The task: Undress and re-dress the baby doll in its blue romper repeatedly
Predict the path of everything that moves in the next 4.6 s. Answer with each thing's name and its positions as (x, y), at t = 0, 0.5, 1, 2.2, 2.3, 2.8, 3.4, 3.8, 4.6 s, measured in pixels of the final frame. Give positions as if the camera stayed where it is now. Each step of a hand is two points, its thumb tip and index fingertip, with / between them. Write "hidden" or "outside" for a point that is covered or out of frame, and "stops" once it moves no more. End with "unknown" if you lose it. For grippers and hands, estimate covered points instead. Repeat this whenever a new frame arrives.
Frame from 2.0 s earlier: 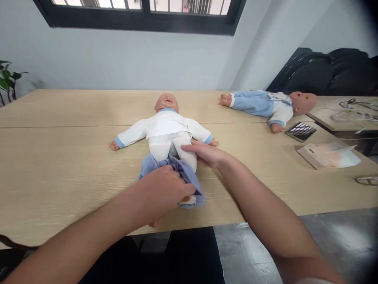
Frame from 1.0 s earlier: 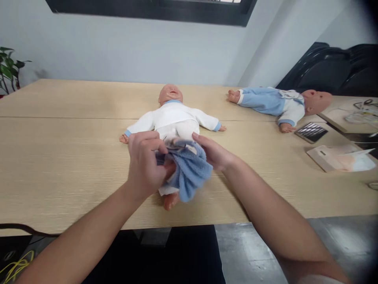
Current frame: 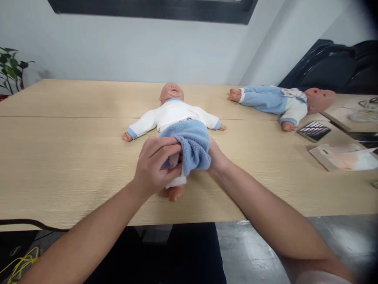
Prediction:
baby doll in white top: (176, 121) (176, 120) (176, 119) (178, 122) (178, 122) (176, 122) (178, 122) (180, 124) (183, 126)
blue romper: (187, 148) (187, 146) (191, 145) (184, 146) (184, 146) (191, 143) (189, 146) (189, 151) (195, 148)
left hand: (184, 158)/(184, 150) (182, 160)/(180, 144) (181, 156)/(180, 144) (180, 158)/(179, 151) (178, 156)/(176, 146) (179, 153)/(177, 141) (178, 150)/(165, 130) (185, 156)/(178, 136) (197, 176)/(208, 164)
right hand: (186, 135)/(184, 133) (189, 132)/(184, 133) (193, 131)/(185, 133) (197, 126)/(196, 138) (194, 136)/(194, 139) (222, 113)/(209, 119) (222, 118)/(225, 114) (182, 161)/(180, 136) (222, 128)/(209, 147)

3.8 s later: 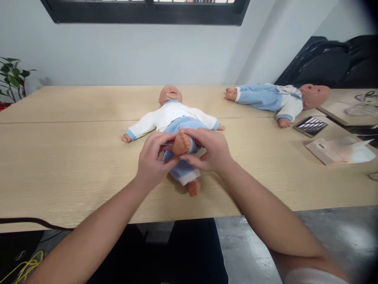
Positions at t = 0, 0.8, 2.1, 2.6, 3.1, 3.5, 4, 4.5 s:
blue romper: (185, 148) (190, 146) (189, 160) (187, 165) (184, 158) (184, 155) (183, 154) (184, 152)
left hand: (182, 153)/(174, 135) (194, 173)/(204, 161) (174, 144)/(174, 144) (178, 158)/(183, 153) (163, 139)/(163, 137) (161, 139)/(161, 137) (160, 140)/(158, 134) (162, 140)/(161, 140)
right hand: (178, 158)/(176, 134) (214, 125)/(204, 144) (189, 139)/(186, 138) (203, 147)/(192, 147) (186, 141)/(183, 137) (200, 133)/(187, 126) (201, 129)/(193, 125) (199, 126)/(194, 125)

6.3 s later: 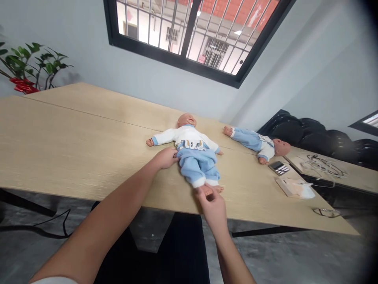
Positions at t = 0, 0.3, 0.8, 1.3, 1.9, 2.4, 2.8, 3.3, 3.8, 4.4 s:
baby doll in white top: (191, 146) (190, 149) (191, 151) (192, 151) (199, 156) (192, 156) (190, 155) (189, 152) (188, 153) (184, 155)
blue romper: (197, 162) (195, 162) (195, 165) (198, 166) (208, 169) (195, 172) (199, 173) (199, 173) (193, 170) (186, 174)
left hand: (180, 159)/(177, 160) (175, 150)/(175, 151) (180, 156)/(177, 163) (191, 161)/(194, 151) (188, 170)/(190, 167) (179, 161)/(176, 154) (170, 196)/(167, 183) (162, 187)/(165, 169) (172, 204)/(176, 187) (194, 223)/(202, 222)
right hand: (199, 188)/(202, 182) (217, 203)/(215, 197) (229, 204)/(216, 212) (225, 208)/(214, 213) (266, 199)/(243, 200) (186, 219)/(178, 213) (154, 220)/(163, 202) (219, 239)/(212, 232) (210, 171)/(208, 168) (203, 183)/(198, 177)

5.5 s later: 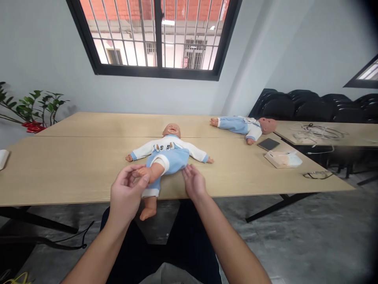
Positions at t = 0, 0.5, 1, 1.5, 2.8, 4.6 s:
blue romper: (167, 161) (162, 157) (165, 160) (167, 162) (168, 169) (180, 158)
left hand: (148, 173)/(141, 167) (137, 152)/(130, 146) (120, 151)/(114, 146) (135, 172)/(128, 164) (168, 241)/(177, 235) (194, 166)/(200, 180)
right hand: (190, 165)/(189, 160) (171, 163)/(172, 159) unknown

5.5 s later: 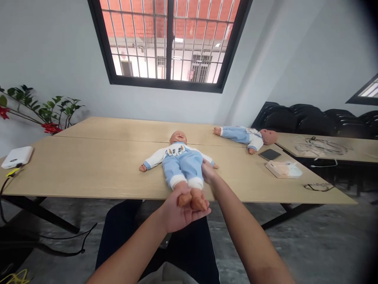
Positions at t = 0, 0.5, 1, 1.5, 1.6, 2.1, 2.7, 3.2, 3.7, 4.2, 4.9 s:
blue romper: (185, 168) (185, 172) (186, 171) (190, 174) (190, 172) (192, 173) (191, 173) (192, 173) (192, 174) (191, 171) (193, 176)
left hand: (190, 189)/(203, 194) (199, 198)/(205, 203) (202, 189)/(205, 212) (171, 157)/(171, 157) (173, 156)/(173, 154) (175, 159)/(173, 158) (170, 155)/(171, 154) (169, 157)/(168, 156) (171, 159)/(171, 157) (168, 154)/(169, 155) (168, 155)/(167, 154)

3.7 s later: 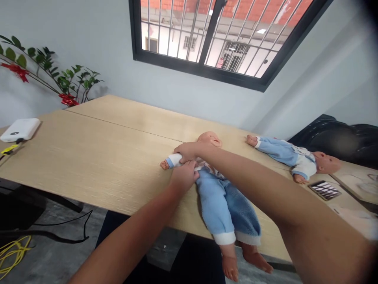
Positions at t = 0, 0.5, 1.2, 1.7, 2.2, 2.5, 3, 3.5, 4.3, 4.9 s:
baby doll in white top: (213, 174) (221, 177) (223, 183) (223, 184) (220, 182) (220, 181) stops
blue romper: (223, 201) (229, 205) (230, 213) (229, 212) (228, 211) (227, 210) (230, 212) (231, 212) (226, 209) (228, 210)
left hand: (195, 171)/(195, 169) (196, 168)/(197, 169) (195, 169)/(194, 167) (208, 178)/(202, 176) (210, 176)/(209, 176) (201, 173)/(201, 172) (208, 182)/(206, 179) (209, 186)/(204, 185) (201, 171)/(200, 172) (193, 168)/(195, 167)
right hand: (183, 160)/(177, 155) (211, 156)/(198, 147) (207, 166)/(203, 154) (202, 149)/(203, 138) (196, 150)/(197, 138) (201, 150)/(200, 137) (203, 151)/(202, 138) (203, 149)/(204, 135) (204, 154)/(204, 139) (208, 151)/(208, 132)

